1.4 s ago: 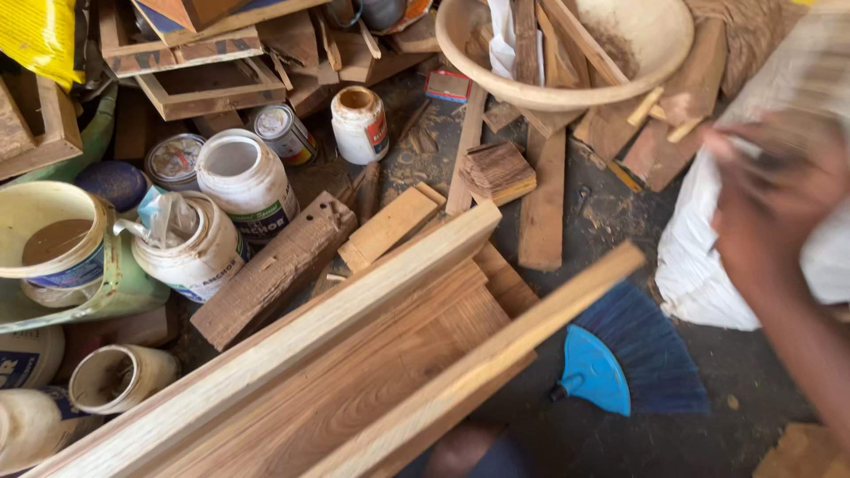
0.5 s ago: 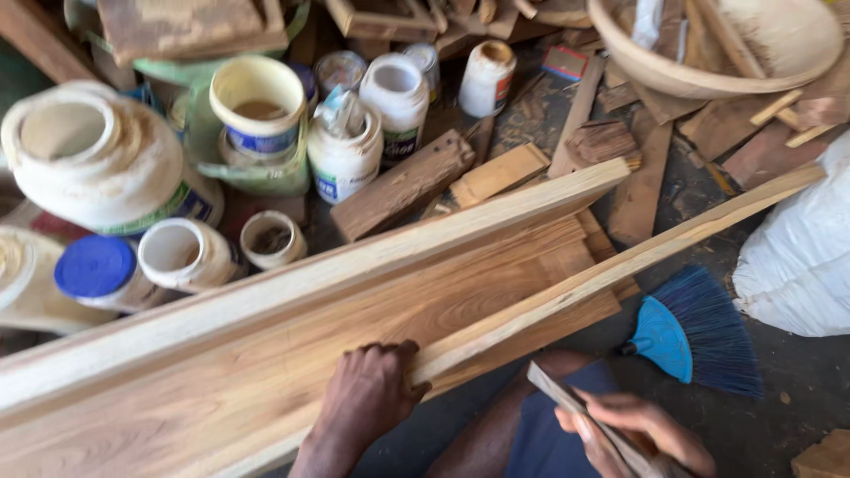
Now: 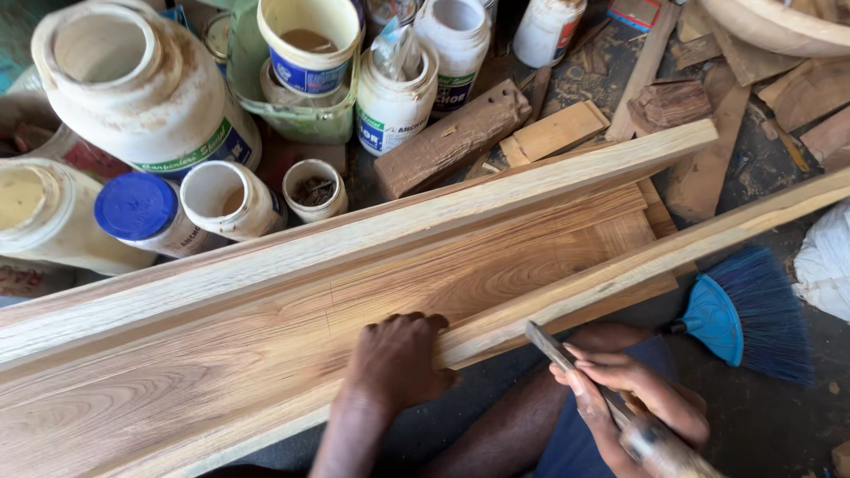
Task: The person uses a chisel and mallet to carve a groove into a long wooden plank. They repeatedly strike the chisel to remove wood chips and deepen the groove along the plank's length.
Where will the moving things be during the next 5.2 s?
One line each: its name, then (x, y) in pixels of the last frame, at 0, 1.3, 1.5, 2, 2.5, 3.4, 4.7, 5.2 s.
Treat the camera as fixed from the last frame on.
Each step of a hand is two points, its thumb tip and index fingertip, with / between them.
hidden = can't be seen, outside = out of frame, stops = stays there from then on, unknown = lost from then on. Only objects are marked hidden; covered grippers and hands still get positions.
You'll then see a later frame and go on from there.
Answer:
wooden-handled chisel: (632, 428) (624, 423) (591, 416) (623, 432) (602, 412) (646, 460) (621, 429) (609, 411)
right hand: (577, 379)/(584, 366) (566, 359)/(563, 324) (543, 365)/(545, 334) (537, 369)/(544, 339) (547, 362)/(553, 337) (558, 383)/(568, 352) (559, 366)/(562, 345) (571, 354)/(565, 334)

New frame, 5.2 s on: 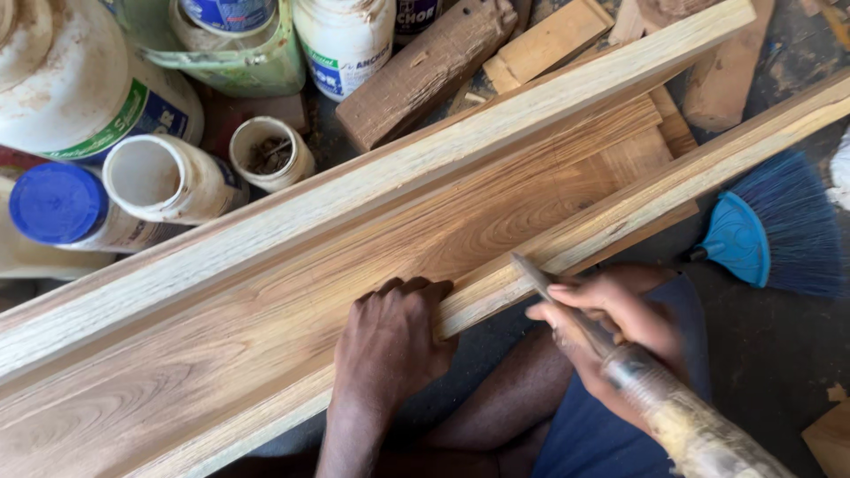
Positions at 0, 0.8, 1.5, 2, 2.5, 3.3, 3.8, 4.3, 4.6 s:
wooden-handled chisel: (630, 372) (641, 386) (650, 400) (689, 412) (646, 373) (659, 372) (696, 412) (647, 393) (659, 389)
right hand: (582, 312)/(573, 289) (573, 334)/(582, 308) (583, 339)/(586, 320) (594, 330)/(601, 302) (572, 323)/(580, 290) (595, 320)/(599, 288) (599, 325)/(612, 290) (581, 348)/(585, 316) (585, 337)/(590, 305)

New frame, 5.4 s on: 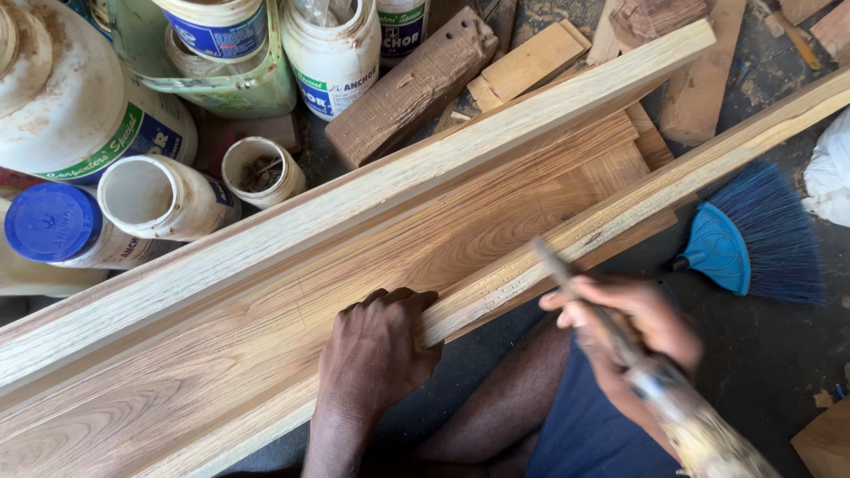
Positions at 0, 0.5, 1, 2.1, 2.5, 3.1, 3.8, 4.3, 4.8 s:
wooden-handled chisel: (649, 380) (607, 382) (613, 385) (648, 388) (658, 382) (639, 357) (641, 372) (667, 390) (686, 408)
right hand: (570, 315)/(578, 281) (547, 340)/(548, 302) (546, 338)/(553, 303) (587, 338)/(583, 309) (585, 318)/(590, 284) (569, 311)/(568, 282) (572, 316)/(577, 287) (593, 327)/(603, 295) (599, 324)/(607, 294)

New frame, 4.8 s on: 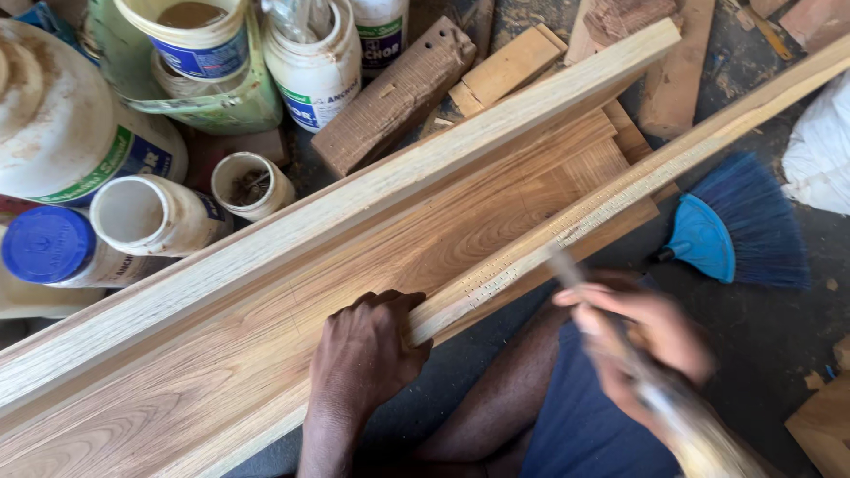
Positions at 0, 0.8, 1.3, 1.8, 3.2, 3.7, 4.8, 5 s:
wooden-handled chisel: (659, 393) (634, 354) (651, 363) (633, 353) (643, 357) (653, 360) (679, 372) (630, 348)
right hand: (575, 317)/(581, 287) (561, 302)/(564, 274) (568, 291)/(577, 265) (576, 293)/(575, 273) (581, 311)/(585, 281) (575, 300)/(582, 270) (585, 288)/(600, 264) (561, 299)/(563, 270)

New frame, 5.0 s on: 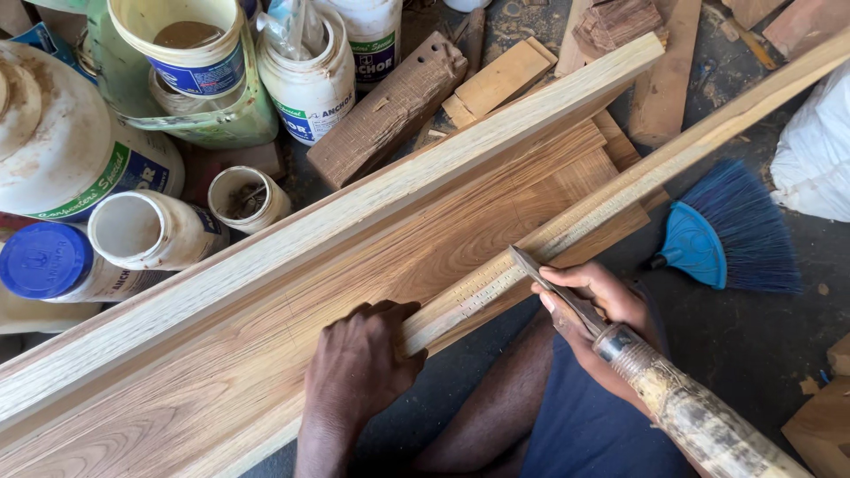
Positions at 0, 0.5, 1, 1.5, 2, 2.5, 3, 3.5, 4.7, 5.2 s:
wooden-handled chisel: (622, 348) (658, 372) (631, 366) (629, 370) (640, 371) (637, 353) (688, 382) (624, 345) (645, 345) (674, 378)
right hand: (554, 302)/(554, 273) (579, 303)/(586, 277) (570, 318)/(573, 287) (558, 314)/(565, 289) (558, 303)/(562, 274) (567, 307)/(573, 276) (612, 290)/(608, 269) (560, 298)/(562, 269) (576, 300)/(579, 272) (588, 309)/(597, 275)

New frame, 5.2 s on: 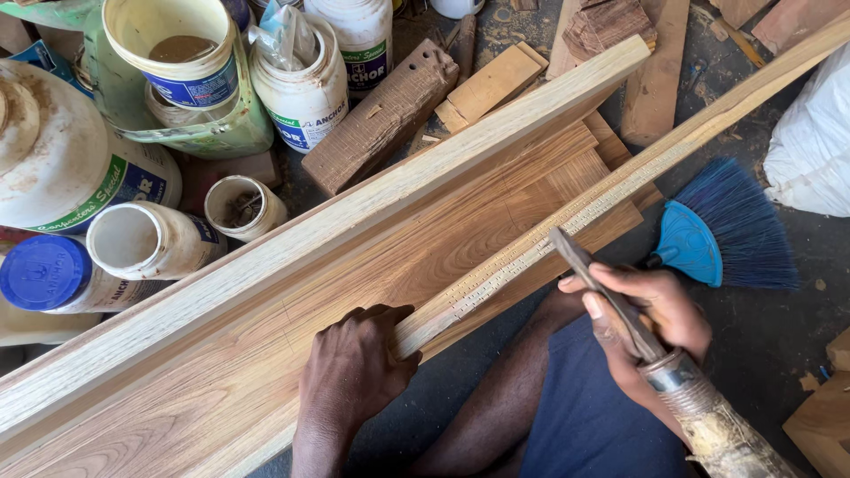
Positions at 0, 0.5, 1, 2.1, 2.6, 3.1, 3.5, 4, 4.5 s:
wooden-handled chisel: (668, 373) (628, 337) (634, 326) (642, 351) (675, 364) (642, 332) (637, 323) (673, 344) (630, 323)
right hand: (582, 306)/(590, 272) (561, 292)/(564, 264) (562, 284)/(559, 251) (572, 307)/(575, 276) (580, 298)/(584, 266) (570, 292)/(570, 255) (564, 283)/(564, 252) (578, 278)/(580, 247) (564, 280)/(565, 251)

